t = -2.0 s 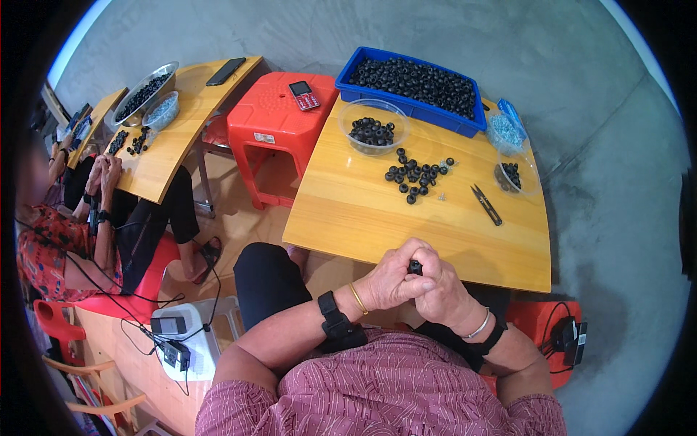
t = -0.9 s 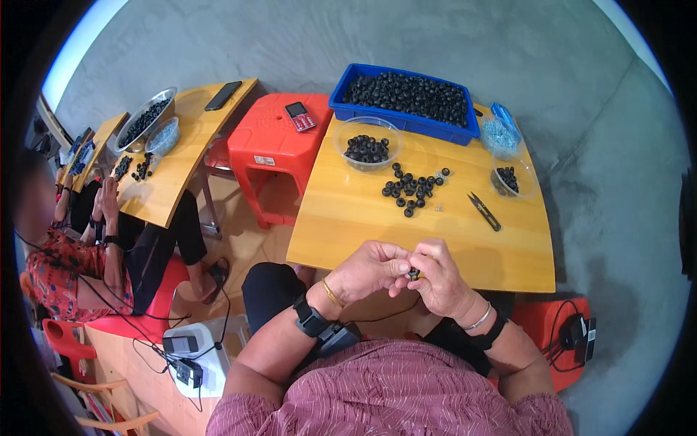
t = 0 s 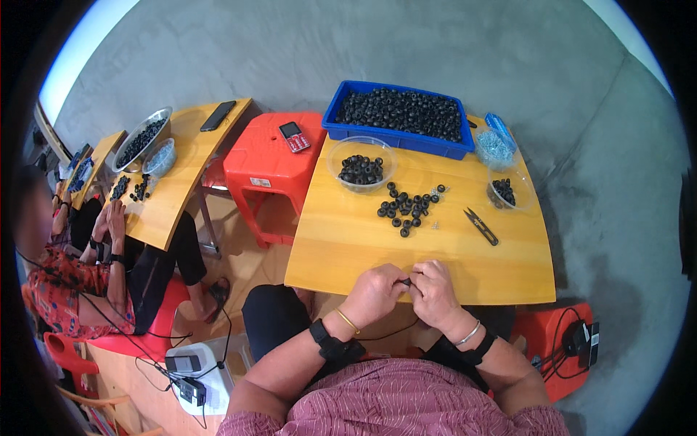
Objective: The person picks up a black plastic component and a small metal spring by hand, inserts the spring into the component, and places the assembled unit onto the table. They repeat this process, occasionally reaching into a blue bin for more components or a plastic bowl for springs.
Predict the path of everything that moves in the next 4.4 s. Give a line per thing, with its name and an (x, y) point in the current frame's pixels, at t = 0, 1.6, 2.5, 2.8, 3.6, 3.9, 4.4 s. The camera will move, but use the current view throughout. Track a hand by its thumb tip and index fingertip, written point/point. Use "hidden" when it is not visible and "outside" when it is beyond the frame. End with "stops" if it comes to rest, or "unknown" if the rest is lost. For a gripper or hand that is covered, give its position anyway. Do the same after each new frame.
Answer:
black round plastic cord lock: (406, 282) (406, 267) (424, 270) hidden hidden hidden hidden
black round plastic housing: (435, 197) (435, 197) (435, 197) (435, 197) (436, 202) (443, 195) (449, 201)
left hand: (403, 286)/(405, 279) (400, 271)/(405, 264) (407, 276)/(414, 281) (393, 270)/(404, 269) (386, 269)/(401, 269) (390, 269)/(404, 270) (395, 270)/(407, 270)
right hand: (414, 286)/(414, 283) (416, 273)/(418, 268) (435, 275)/(436, 263) (514, 189)/(518, 178) (440, 211)/(446, 204) (444, 205)/(447, 203) (452, 207)/(454, 205)

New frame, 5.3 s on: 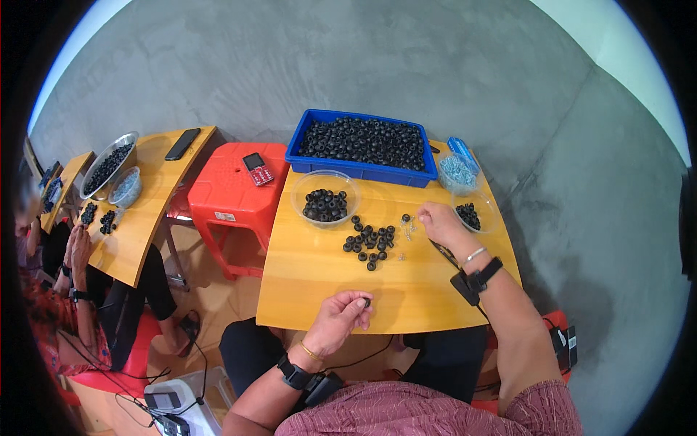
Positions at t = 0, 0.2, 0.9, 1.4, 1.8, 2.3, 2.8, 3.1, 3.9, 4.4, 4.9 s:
black round plastic housing: (366, 302) (365, 301) (365, 301) (364, 300) (365, 300) (364, 301) (363, 301) (366, 303) (370, 308) (382, 325) (380, 329)
left hand: (361, 302)/(371, 299) (359, 303)/(369, 298) (361, 303)/(370, 300) (360, 301)/(370, 299) (360, 303)/(370, 299) (360, 303)/(370, 299) (358, 299)/(368, 298) (361, 303)/(371, 301) (367, 306)/(375, 301) (374, 317)/(384, 307) (379, 322)/(384, 311)
right hand: (419, 218)/(418, 213) (413, 214)/(409, 209) (394, 243)/(399, 241) (425, 228)/(422, 226) (416, 249)/(411, 244) (408, 253)/(410, 250) (422, 256)/(421, 249) (405, 252)/(406, 247) (409, 275)/(408, 271) (412, 307)/(410, 302) (404, 315)/(404, 308)

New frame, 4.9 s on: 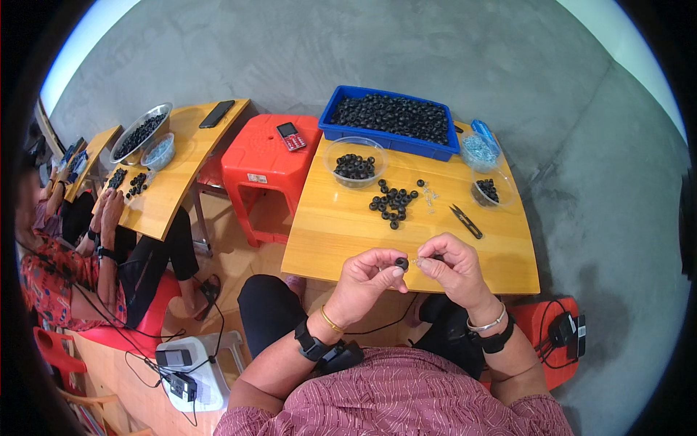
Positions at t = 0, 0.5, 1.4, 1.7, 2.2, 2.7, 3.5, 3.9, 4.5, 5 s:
black round plastic housing: (401, 264) (400, 269) (396, 266) (394, 266) (396, 263) (396, 263) (396, 264) (395, 265) (396, 270) (392, 233)
small black plastic plunger: (438, 258) (427, 264) (432, 247) (426, 249) (425, 250) (414, 257) (406, 264) (404, 265) (436, 221) (461, 185)
left hand: (399, 270)/(405, 260) (399, 277)/(403, 265) (394, 271)/(399, 264) (394, 270)/(399, 262) (394, 269)/(400, 260) (395, 268)/(399, 258) (394, 272)/(399, 260) (391, 271)/(397, 260) (396, 279)/(400, 270) (392, 238)/(397, 234)
right hand: (422, 264)/(423, 257) (412, 270)/(412, 263) (441, 231)/(426, 238) (434, 240)/(415, 235) (435, 238)/(425, 246) (421, 253)/(417, 251) (413, 257)/(411, 260) (410, 257)/(409, 260) (403, 261)/(405, 265) (386, 241)/(386, 242)

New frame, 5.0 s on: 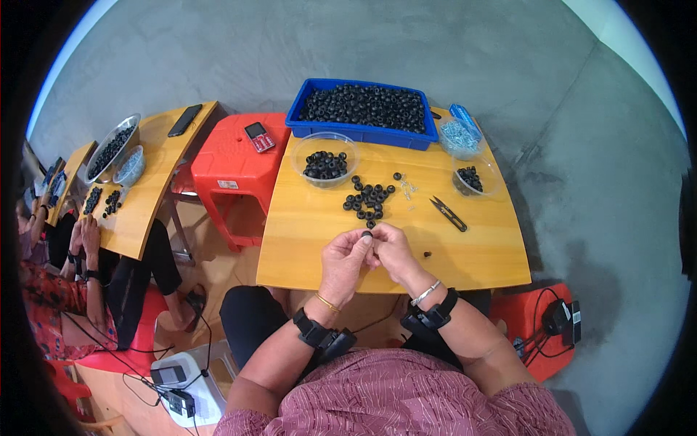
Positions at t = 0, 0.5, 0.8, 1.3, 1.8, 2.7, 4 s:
black round plastic housing: (367, 234) (353, 246) (348, 254) (352, 257) (342, 254) (344, 255) (374, 265)
small metal spring: hidden hidden hidden (337, 210) (337, 211) (337, 212) (392, 263)
left hand: (367, 240)/(373, 235) (349, 245)/(354, 243) (343, 253)/(348, 251) (348, 260)/(355, 255) (339, 257)/(345, 250) (339, 256)/(346, 249) (368, 269)/(379, 257)
right hand: (362, 242)/(363, 243) (443, 209)/(442, 210) (446, 183)/(445, 179) (433, 173)/(431, 170) (434, 180)/(433, 179) (348, 213)/(346, 210) (404, 257)/(394, 256)

